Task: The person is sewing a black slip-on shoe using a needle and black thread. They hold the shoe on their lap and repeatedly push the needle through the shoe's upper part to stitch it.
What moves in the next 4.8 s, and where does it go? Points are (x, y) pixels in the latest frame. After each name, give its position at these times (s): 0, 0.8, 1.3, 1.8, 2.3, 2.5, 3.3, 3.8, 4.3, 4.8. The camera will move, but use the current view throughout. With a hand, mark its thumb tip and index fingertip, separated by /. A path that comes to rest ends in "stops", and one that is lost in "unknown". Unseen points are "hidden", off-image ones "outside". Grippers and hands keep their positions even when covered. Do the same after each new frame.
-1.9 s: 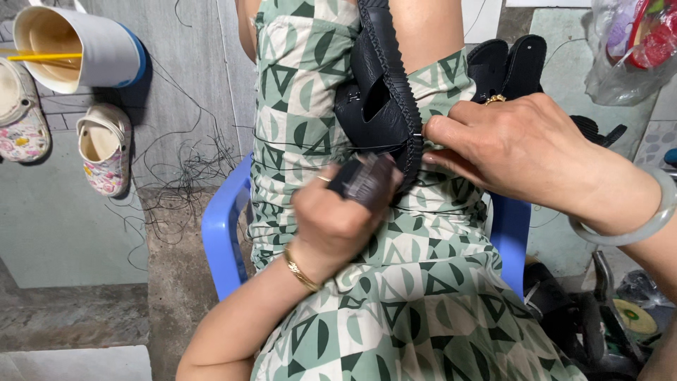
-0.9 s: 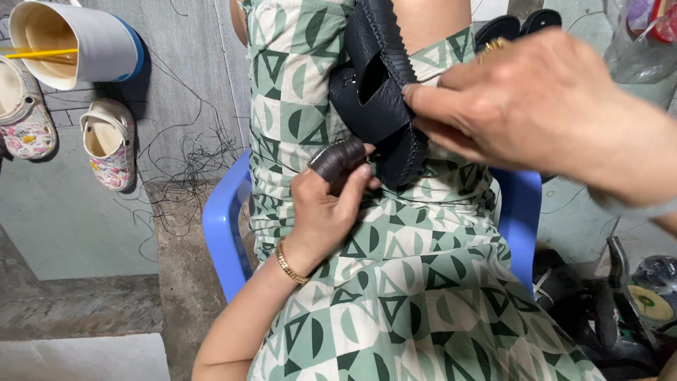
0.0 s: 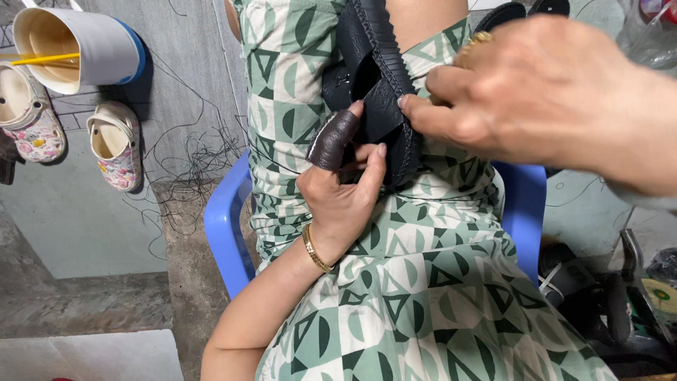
black slip-on sandal: (379, 87) (382, 78) (375, 73) (377, 78) (381, 76) (379, 73) (379, 73) (379, 73) (388, 74) (337, 115)
wooden-handled stitching needle (awl): (436, 101) (525, 120) (511, 180) (496, 119) (675, 10) outside (494, 151) outside (496, 161) (485, 158)
black sewing thread: (389, 133) (430, 113) (444, 123) (425, 122) (381, 134) (380, 138) (297, 93) hidden hidden hidden
left hand: (377, 144)/(353, 111) (403, 136)/(357, 154) (363, 139)/(380, 117) (379, 170)/(337, 181) (355, 147)/(344, 120) (341, 150)/(332, 141) (189, 100)/(208, 127) (155, 158)/(141, 164) (365, 119)/(336, 84) (352, 156)/(361, 133)
right hand: (457, 95)/(429, 102) (563, 123)/(452, 101) (514, 186)/(474, 120) (451, 115)/(456, 126) (616, 10)/outside outside (518, 66)/(525, 100) outside (458, 156)/(461, 131) (440, 135)/(446, 127)

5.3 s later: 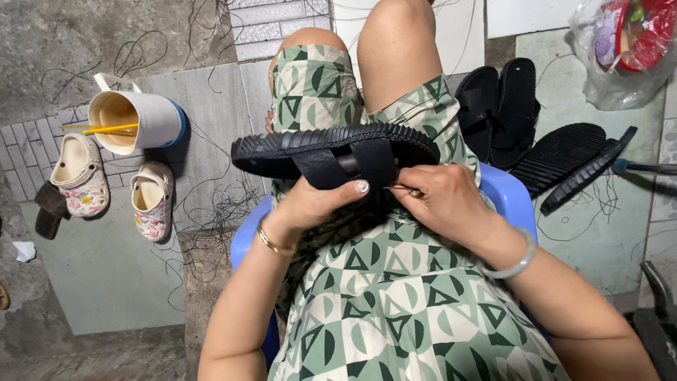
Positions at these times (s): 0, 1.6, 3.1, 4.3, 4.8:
black slip-on sandal: (335, 151) (375, 124) (366, 128) (361, 119) (361, 121)
wooden-handled stitching needle (awl): (415, 192) hidden (422, 204) (422, 196) (419, 195)
left hand: (370, 184)/(377, 165) (401, 190)/(388, 172) (352, 154)/(331, 147) (343, 159)/(333, 152) (359, 158)/(350, 162)
right hand: (400, 187)/(403, 192) (579, 119)/(576, 91) (419, 208)/(422, 198) (415, 202)/(414, 170) (415, 200)/(411, 172)

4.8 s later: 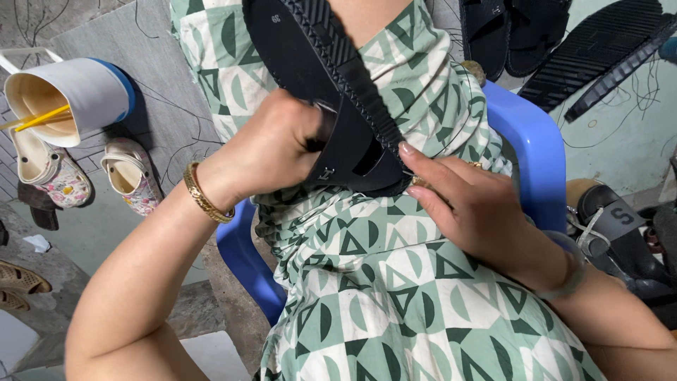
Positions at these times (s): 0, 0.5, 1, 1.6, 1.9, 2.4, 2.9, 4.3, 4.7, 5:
wooden-handled stitching needle (awl): (419, 183) (414, 185) (414, 185) (620, 188) (578, 191) (515, 195) (459, 199) (483, 201) (544, 155) (516, 180)
black sewing thread: hidden hidden hidden (494, 166) (446, 183) (434, 190) (278, 128) (231, 149) (215, 157) (214, 146)
left hand: (335, 147)/(323, 159) (353, 144)/(339, 156) (344, 149)/(330, 162) (325, 148)/(309, 157) (297, 119)/(253, 147) (260, 117)/(248, 123) (238, 108)/(236, 120) (73, 32)/(91, 69) (76, 96)/(94, 116) (78, 71)/(89, 94)
right hand: (414, 187)/(405, 155) (410, 185)/(402, 154) (413, 186)/(404, 155) (576, 203)/(552, 154) (514, 208)/(489, 208) (437, 224)/(432, 216) (432, 193)/(437, 196) (463, 173)/(475, 189) (522, 149)/(515, 149) (497, 162)/(509, 175)

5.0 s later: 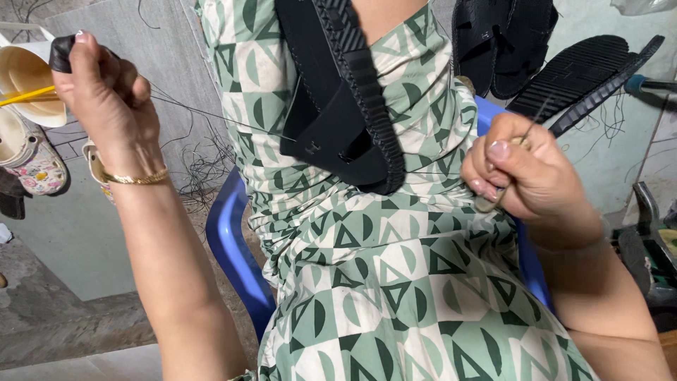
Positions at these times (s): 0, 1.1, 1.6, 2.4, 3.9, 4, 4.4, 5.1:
black slip-on sandal: (338, 89) (347, 77) (343, 81) (339, 84) (338, 82) (333, 84) (337, 85) (338, 85)
wooden-handled stitching needle (awl): (506, 169) hidden (474, 169) (429, 171) (408, 168) hidden hidden hidden
black sewing thread: (222, 119) hidden (454, 142) hidden (450, 133) (449, 137) (457, 141) (457, 148)
left hand: (86, 35)/(93, 60) (397, 175)/(383, 119) (400, 175)/(379, 106) (402, 179)/(390, 109) (317, 129)/(314, 137) (296, 132)/(299, 136) (309, 133)/(308, 142) (257, 85)/(238, 93)
right hand: (490, 152)/(500, 165) (513, 93)/(528, 81) (453, 178)/(423, 161) (421, 168)/(398, 157) (408, 169)/(402, 141) (406, 172)/(401, 149) (557, 149)/(542, 116) (541, 132)/(542, 147)

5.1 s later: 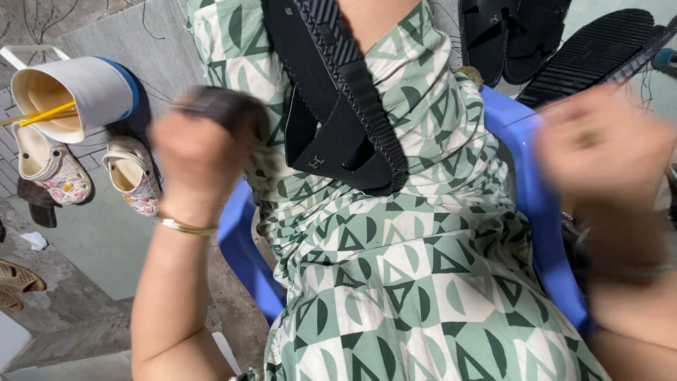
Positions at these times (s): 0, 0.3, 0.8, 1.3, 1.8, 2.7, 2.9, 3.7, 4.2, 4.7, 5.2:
wooden-handled stitching needle (awl): hidden hidden (591, 89) (525, 128) (441, 179) (415, 184) (413, 183) (407, 181) (420, 191) (434, 202) (625, 202)
black sewing thread: (455, 153) (228, 114) (245, 111) (215, 125) (215, 125) hidden hidden hidden (441, 181) (411, 182) (242, 149)
left hand: (253, 100)/(234, 109) (104, 77)/(132, 95) (107, 15)/(120, 49) (383, 205)/(355, 156) (387, 172)/(370, 159) (283, 144)/(282, 141) (320, 146)/(305, 140) (306, 142)/(298, 157) (302, 139)/(294, 146) (288, 124)/(268, 133) (198, 103)/(184, 103)

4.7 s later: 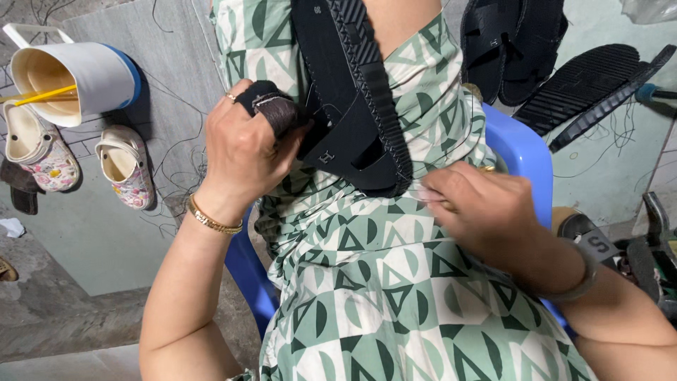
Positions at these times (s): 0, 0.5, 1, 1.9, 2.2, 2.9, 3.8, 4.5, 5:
wooden-handled stitching needle (awl): (442, 201) (625, 206) (459, 183) (430, 179) (515, 143) (477, 178) (429, 186) (421, 177) (425, 175)
black sewing thread: (421, 180) (261, 135) (413, 168) (287, 129) (258, 161) hidden hidden hidden hidden
left hand: (304, 117)/(284, 124) (217, 89)/(203, 88) (291, 161)/(299, 131) (205, 24)/(206, 57) (195, 152)/(158, 131) (394, 193)/(384, 124) (336, 131)/(326, 135) (326, 154)/(321, 155) (334, 122)/(335, 116)
right hand: (430, 197)/(443, 181) (622, 212)/(614, 225) (421, 174)/(423, 174) (402, 164)/(415, 184) (500, 161)/(495, 125) (457, 197)/(429, 168) (421, 189)/(422, 174) (414, 179)/(421, 172) (421, 179)/(410, 146)

